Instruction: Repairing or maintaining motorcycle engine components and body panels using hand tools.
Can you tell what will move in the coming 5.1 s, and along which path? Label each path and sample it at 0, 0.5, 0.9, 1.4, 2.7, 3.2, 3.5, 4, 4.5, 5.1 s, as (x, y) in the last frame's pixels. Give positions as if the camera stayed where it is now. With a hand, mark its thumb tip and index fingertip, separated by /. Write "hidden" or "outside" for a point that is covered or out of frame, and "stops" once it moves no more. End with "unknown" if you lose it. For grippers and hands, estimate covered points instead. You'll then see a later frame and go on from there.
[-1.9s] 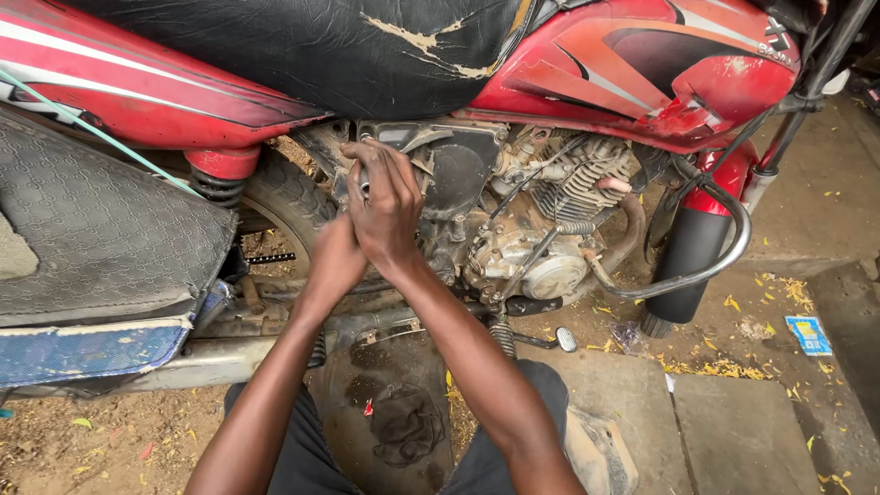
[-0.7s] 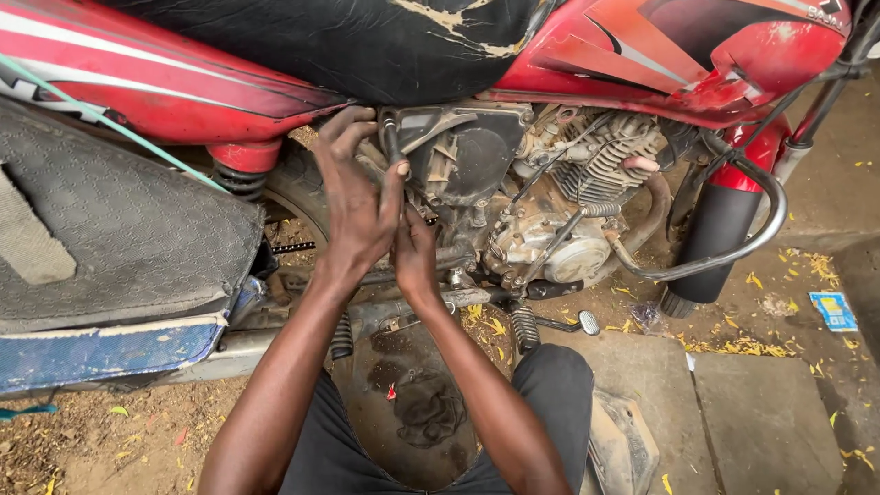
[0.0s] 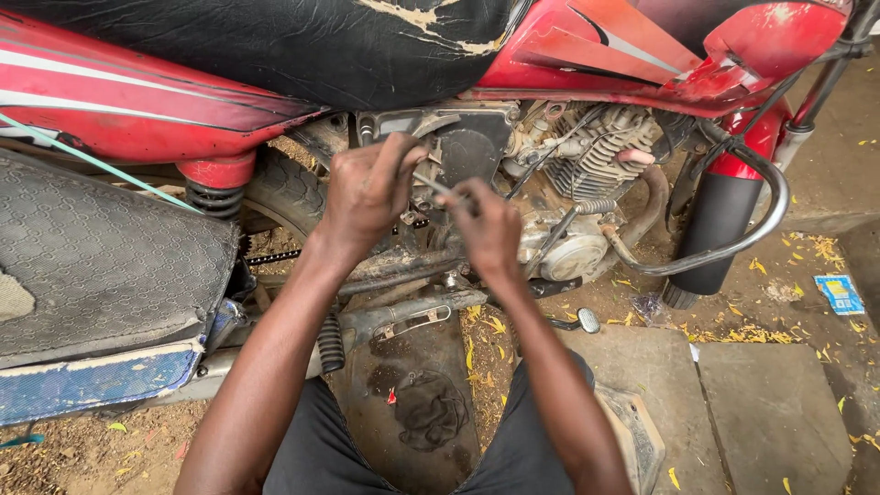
metal T-handle socket wrench: (430, 184) (381, 85) (289, 97) (162, 114) (298, 213) (442, 156) (398, 55) (322, 167) (288, 216) (364, 139)
left hand: (423, 146)/(419, 154) (430, 157)/(414, 158) (423, 148)/(423, 156) (421, 144)/(409, 148) (388, 101)/(384, 111) (399, 121)/(389, 127) (442, 153)/(423, 147) (448, 144)/(431, 134) (425, 113)/(409, 122) (401, 102)/(394, 113)
right hand: (445, 195)/(457, 193) (403, 52)/(399, 15) (192, 8)/outside (207, 104)/(156, 76) (266, 250)/(261, 239) (511, 158)/(511, 152) outside (202, 190)/(201, 183) (454, 212)/(453, 206) (328, 260)/(324, 251)

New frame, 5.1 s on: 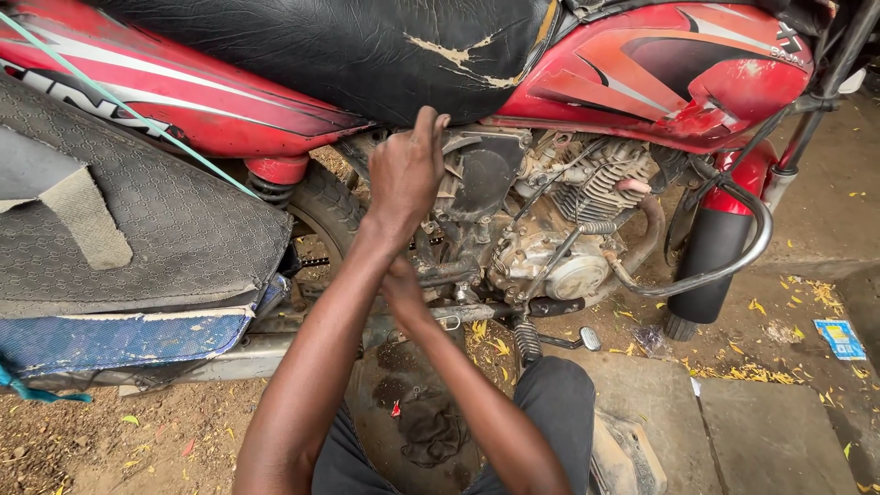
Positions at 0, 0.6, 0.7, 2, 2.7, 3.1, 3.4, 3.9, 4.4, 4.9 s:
metal T-handle socket wrench: (410, 150) (479, 90) (414, 81) hidden hidden (456, 206) (509, 120) (300, 74) (301, 195) (336, 187)
left hand: (442, 122)/(434, 132) (475, 160)/(462, 149) (466, 167)/(464, 159) (453, 144)/(451, 143) (456, 124)/(447, 130) (441, 112)/(431, 125) (502, 174)/(476, 161) (484, 182)/(484, 158) (473, 137)/(464, 135) (477, 129)/(465, 134)
right hand: (362, 260)/(358, 253) (508, 45)/(530, 18) (403, 3)/outside (358, 277)/(352, 261) (480, 203)/(471, 200) (475, 234)/(471, 230) (544, 95)/(566, 78) (328, 71)/(281, 55) (340, 186)/(300, 169) (383, 225)/(373, 201)

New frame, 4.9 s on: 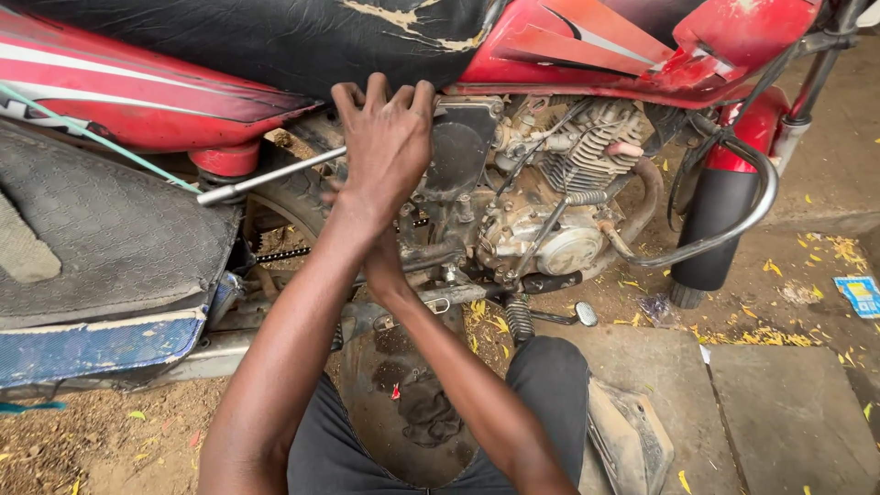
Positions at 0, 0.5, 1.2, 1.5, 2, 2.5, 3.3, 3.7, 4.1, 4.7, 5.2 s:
metal T-handle socket wrench: (282, 173) (299, 199) (456, 142) (402, 72) (380, 189) (404, 266) (442, 280) (471, 277) (466, 280) (444, 284) (473, 273)
left hand: (429, 99)/(419, 106) (428, 84)/(416, 94) (413, 130)/(394, 106) (453, 171)/(457, 146) (487, 168)/(474, 148) (430, 105)/(413, 111) (350, 148)/(338, 132) (367, 154)/(366, 137) (367, 148)/(363, 131) (359, 129)/(345, 117) (363, 203)/(357, 194)
right hand: (342, 210)/(333, 185) (297, 192)/(283, 203) (490, 130)/(502, 127) (391, 28)/outside (316, 236)/(316, 240) (453, 240)/(459, 219) (430, 302)/(422, 304) (456, 294)/(450, 298) (457, 299)/(447, 303) (438, 308)/(427, 314) (464, 290)/(460, 286)

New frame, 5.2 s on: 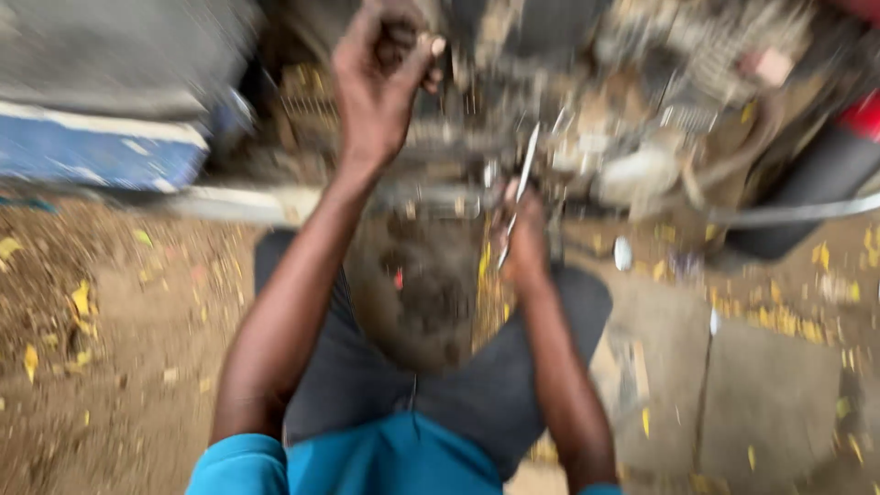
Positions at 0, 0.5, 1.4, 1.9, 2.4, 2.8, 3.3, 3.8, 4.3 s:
metal T-handle socket wrench: (524, 179) (526, 168) (529, 183) (527, 190) (514, 183) (507, 188) (507, 187) (527, 153) (498, 100)
left hand: (428, 45)/(423, 30) (418, 254)/(424, 253) (428, 251)/(431, 238) (434, 266)/(439, 256) (396, 250)/(392, 243) (406, 247)/(398, 246) (483, 222)/(490, 208) (429, 172)/(425, 159) (419, 180)/(416, 165)
right hand: (507, 195)/(504, 189) (551, 188)/(551, 189) (547, 201)/(553, 203) (542, 204)/(552, 211) (533, 197)/(540, 202) (526, 207)/(529, 205) (520, 206)/(522, 192) (541, 184)/(536, 175) (495, 130)/(502, 99)

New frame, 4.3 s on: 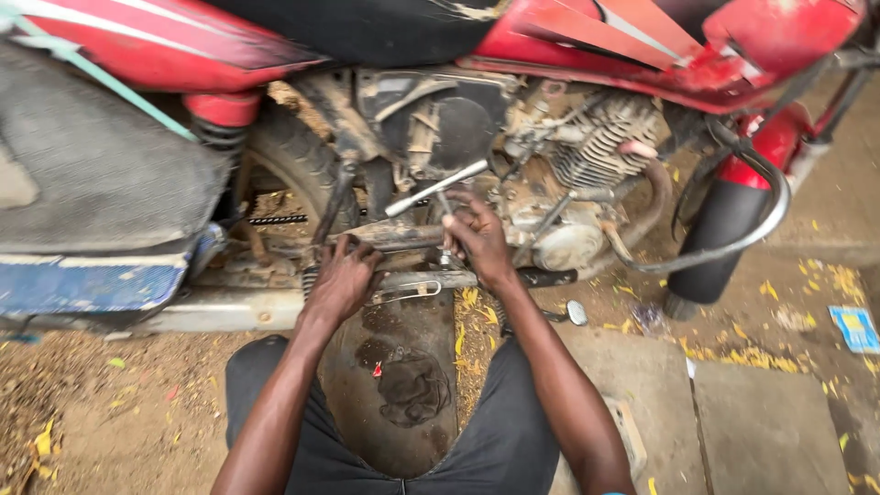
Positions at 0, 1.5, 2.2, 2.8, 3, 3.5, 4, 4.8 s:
metal T-handle socket wrench: (441, 195) (535, 122) (545, 134) (555, 144) (547, 131) (540, 123) (527, 123) (620, 70)
left hand: (384, 272)/(381, 258) (384, 276)/(379, 259) (384, 275)/(381, 259) (387, 274)/(382, 259) (389, 274)/(383, 259) (388, 276)/(383, 263) (392, 285)/(391, 263) (537, 165)/(523, 131)
right hand: (443, 219)/(444, 193) (527, 123)/(511, 119) (552, 136)/(540, 141) (550, 125)/(547, 115) (547, 115)/(545, 109) (541, 105)/(537, 109) (527, 102)/(526, 106) (515, 125)/(502, 88)

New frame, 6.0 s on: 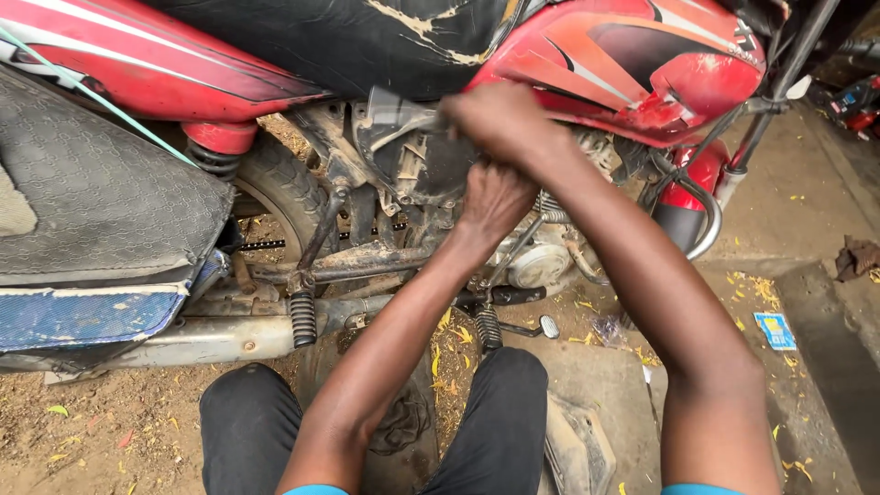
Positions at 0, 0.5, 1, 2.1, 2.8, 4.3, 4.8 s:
metal T-handle socket wrench: (406, 113) hidden hidden hidden hidden (446, 231) hidden
left hand: (517, 173)/(516, 177) (532, 149)/(516, 131) (515, 153)/(515, 136) (537, 170)/(541, 142) (522, 167)/(538, 137) (571, 175)/(533, 173) (581, 192)/(569, 141)
right hand: (456, 121)/(445, 117) (604, 174)/(598, 162) (534, 239)/(536, 230) (611, 206)/(614, 198) (577, 192)/(573, 180) (433, 254)/(424, 242) (565, 212)/(562, 195)

